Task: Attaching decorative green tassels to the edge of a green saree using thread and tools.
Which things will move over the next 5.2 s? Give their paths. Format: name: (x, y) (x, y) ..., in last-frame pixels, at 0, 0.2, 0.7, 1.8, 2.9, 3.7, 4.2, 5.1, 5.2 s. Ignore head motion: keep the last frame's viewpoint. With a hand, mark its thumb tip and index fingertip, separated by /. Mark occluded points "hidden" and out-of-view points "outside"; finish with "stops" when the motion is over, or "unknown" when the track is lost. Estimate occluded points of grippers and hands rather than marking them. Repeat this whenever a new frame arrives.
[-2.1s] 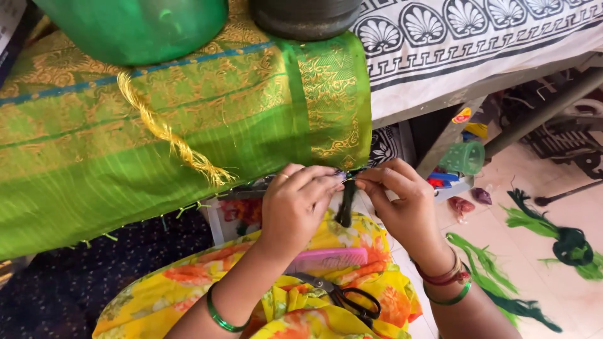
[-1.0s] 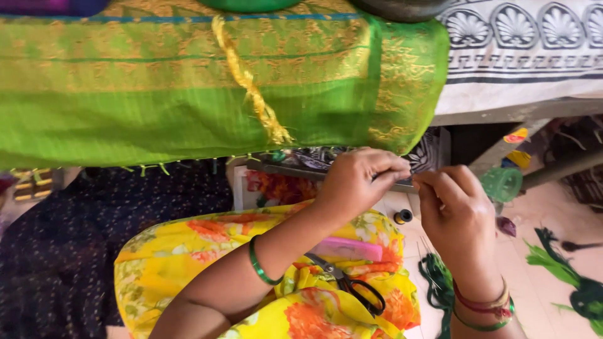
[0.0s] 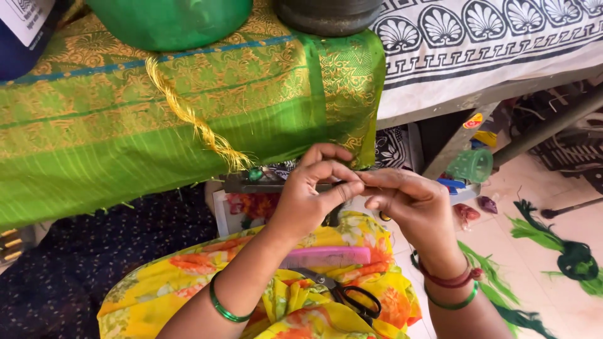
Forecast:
black-handled scissors: (339, 292) (339, 292) (339, 292) (341, 298) (426, 238) (430, 192) (402, 178) (349, 291) (345, 291)
dark green thread bundle with needle: (335, 213) (339, 209) (346, 192) hidden (335, 191) (338, 192) (333, 195) (304, 259) (298, 257)
left hand: (356, 186)/(355, 181) (352, 181)/(348, 180) (332, 170)/(326, 174) (346, 167)/(343, 166) (329, 170)/(327, 168) (344, 162)/(352, 163) (345, 164)/(352, 165) (295, 283)/(301, 290) (283, 286)/(289, 294)
right hand: (371, 193)/(365, 180) (375, 180)/(375, 177) (371, 181)/(374, 184) (363, 325)/(359, 307) (428, 271)/(443, 268) (434, 231)/(456, 204) (424, 207)/(427, 180) (374, 288)/(369, 281) (357, 253)/(355, 250)

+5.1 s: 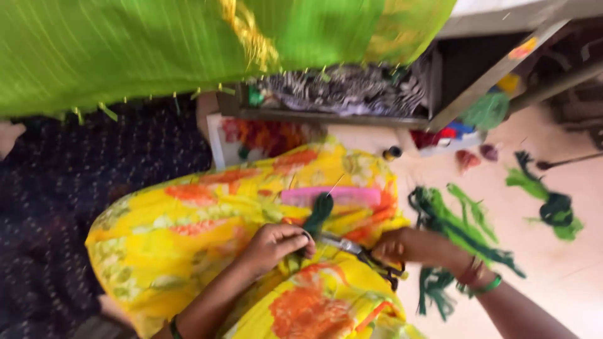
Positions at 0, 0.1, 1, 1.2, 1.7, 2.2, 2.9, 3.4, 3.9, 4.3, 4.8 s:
pink comb: (332, 197) (332, 197) (332, 197) (332, 197) (332, 197) (332, 197) (331, 198) (454, 192) (419, 180) (414, 169) (383, 175)
dark green thread bundle with needle: (318, 217) (310, 214) (377, 136) (361, 142) (360, 161) (361, 159) (352, 158) (422, 168) (361, 199) (351, 196) (354, 201)
left hand: (306, 240)/(311, 248) (292, 242)/(298, 250) (241, 213)/(256, 206) (209, 256)/(233, 243) (295, 302)/(317, 287) (355, 249)/(372, 243) (359, 150)/(364, 141) (390, 176)/(395, 172) (322, 212)/(325, 214) (313, 208)/(315, 210) (317, 224)/(319, 225)
right hand: (383, 253)/(378, 245) (370, 217)/(368, 214) (374, 138)/(376, 142) (376, 143)/(378, 148) (387, 166)/(387, 168) (385, 169)/(387, 163) (336, 209)/(334, 195) (439, 216)/(444, 207) (409, 207)/(412, 204) (410, 205)/(414, 203) (396, 203)/(397, 194)

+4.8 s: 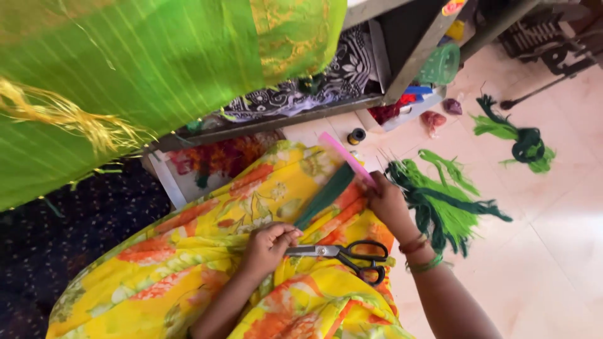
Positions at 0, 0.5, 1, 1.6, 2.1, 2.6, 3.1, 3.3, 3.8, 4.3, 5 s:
pink comb: (349, 159) (349, 149) (338, 156) (367, 151) (353, 158) (367, 158) (390, 154) (327, 247) (274, 247) stops
dark green thread bundle with needle: (325, 196) (317, 200) (317, 202) (312, 204) (316, 199) (311, 201) (251, 206) (181, 228) (211, 175) (210, 170) (317, 170)
left hand: (293, 232)/(296, 231) (281, 238)/(284, 238) (278, 238)/(282, 237) (270, 240)/(274, 239) (280, 240)/(283, 237) (271, 238)/(275, 239) (190, 219)/(198, 215) (153, 208)/(152, 203) (176, 202)/(177, 198) (200, 193)/(200, 188) (303, 218)/(301, 199)
right hand: (369, 184)/(368, 175) (368, 182)/(373, 177) (361, 186)/(363, 175) (379, 188)/(378, 181) (370, 189)/(372, 178) (380, 190)/(381, 189) (396, 187)/(391, 183) (374, 223)/(371, 215) unknown

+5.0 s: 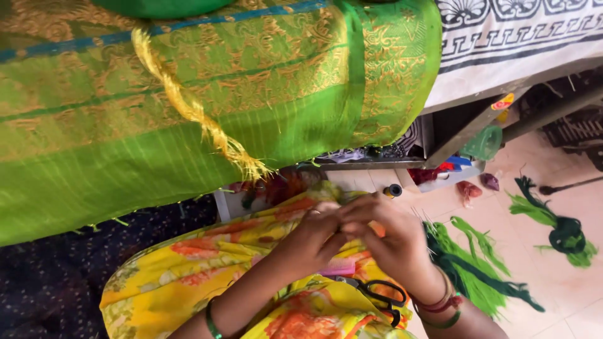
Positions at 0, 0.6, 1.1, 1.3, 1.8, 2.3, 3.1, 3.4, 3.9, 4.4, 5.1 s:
dark green thread bundle with needle: (371, 199) (483, 222) (457, 232) (454, 234) (428, 220) (394, 178) (395, 183) (383, 181) (390, 184) (379, 204) (368, 203)
left hand: (347, 240)/(349, 223) (361, 182)/(353, 153) (383, 150)/(390, 142) (379, 144)/(391, 148) (357, 150)/(361, 147) (366, 176)/(369, 173) (365, 185)/(365, 180) (368, 187)/(370, 181) (371, 187)/(367, 174) (381, 176)/(388, 176) (377, 166)/(384, 178)
right hand: (359, 221)/(353, 216) (546, 184)/(554, 177) (515, 195)/(517, 193) (503, 196)/(506, 190) (445, 196)/(442, 184) (403, 179)/(391, 163) (401, 174)/(389, 162) (393, 180)/(389, 167) (420, 176)/(415, 170) (415, 185)/(426, 174) (423, 157)/(427, 158)

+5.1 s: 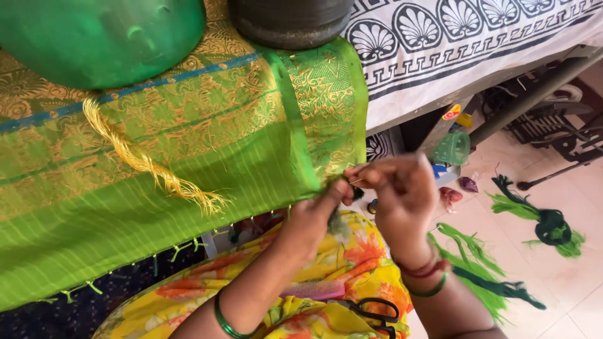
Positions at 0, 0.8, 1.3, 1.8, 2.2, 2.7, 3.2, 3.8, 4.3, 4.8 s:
pink comb: (314, 290) (314, 290) (314, 290) (314, 290) (314, 290) (314, 290) (314, 290) (314, 290) (274, 280) (308, 268)
dark green thread bundle with needle: (337, 221) (357, 217) (361, 203) (445, 134) (429, 146) (393, 210) (324, 215) (332, 214) (315, 193) (311, 202)
left hand: (342, 184)/(352, 195) (347, 186)/(354, 192) (345, 182)/(351, 197) (343, 190)/(348, 205) (329, 198)/(334, 200) (320, 197)/(324, 194) (324, 192)/(335, 195) (316, 186)/(321, 187) (320, 170)/(329, 170) (319, 171)/(330, 178)
right hand: (376, 172)/(379, 173) (370, 164)/(378, 162) (381, 157)/(393, 156) (586, 83)/(577, 86) (573, 111)/(543, 112) (525, 207)/(505, 208) (342, 264)/(333, 248) (332, 188)/(324, 192) (307, 279)/(298, 272) (323, 268)/(300, 255)

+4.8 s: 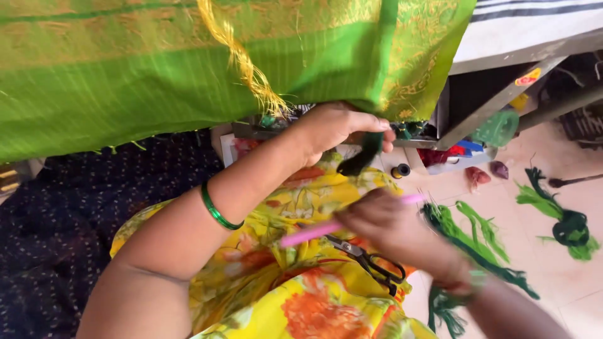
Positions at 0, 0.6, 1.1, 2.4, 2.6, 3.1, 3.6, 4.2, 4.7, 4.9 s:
pink comb: (349, 222) (444, 177) (450, 154) (342, 242) stops
dark green thread bundle with needle: (363, 155) (371, 157) (357, 175) (373, 185) (370, 172) (390, 184) hidden hidden (374, 166) (383, 153)
left hand: (382, 123)/(390, 133) (384, 129)/(389, 138) (383, 132)/(385, 141) (376, 162)/(369, 154) (381, 148)/(381, 147) (390, 144)/(394, 143) (338, 93)/(349, 74) (372, 137)/(377, 128) (370, 136)/(376, 136) (381, 139)/(388, 140)
right hand: (357, 226)/(338, 209) (435, 173)/(417, 162) (436, 163)/(419, 151) (383, 137)/(376, 141) (390, 149)/(378, 156) (402, 166)/(398, 170) (279, 92)/(252, 68) (371, 155)/(353, 156) (515, 182)/(509, 186) (537, 170)/(529, 174)

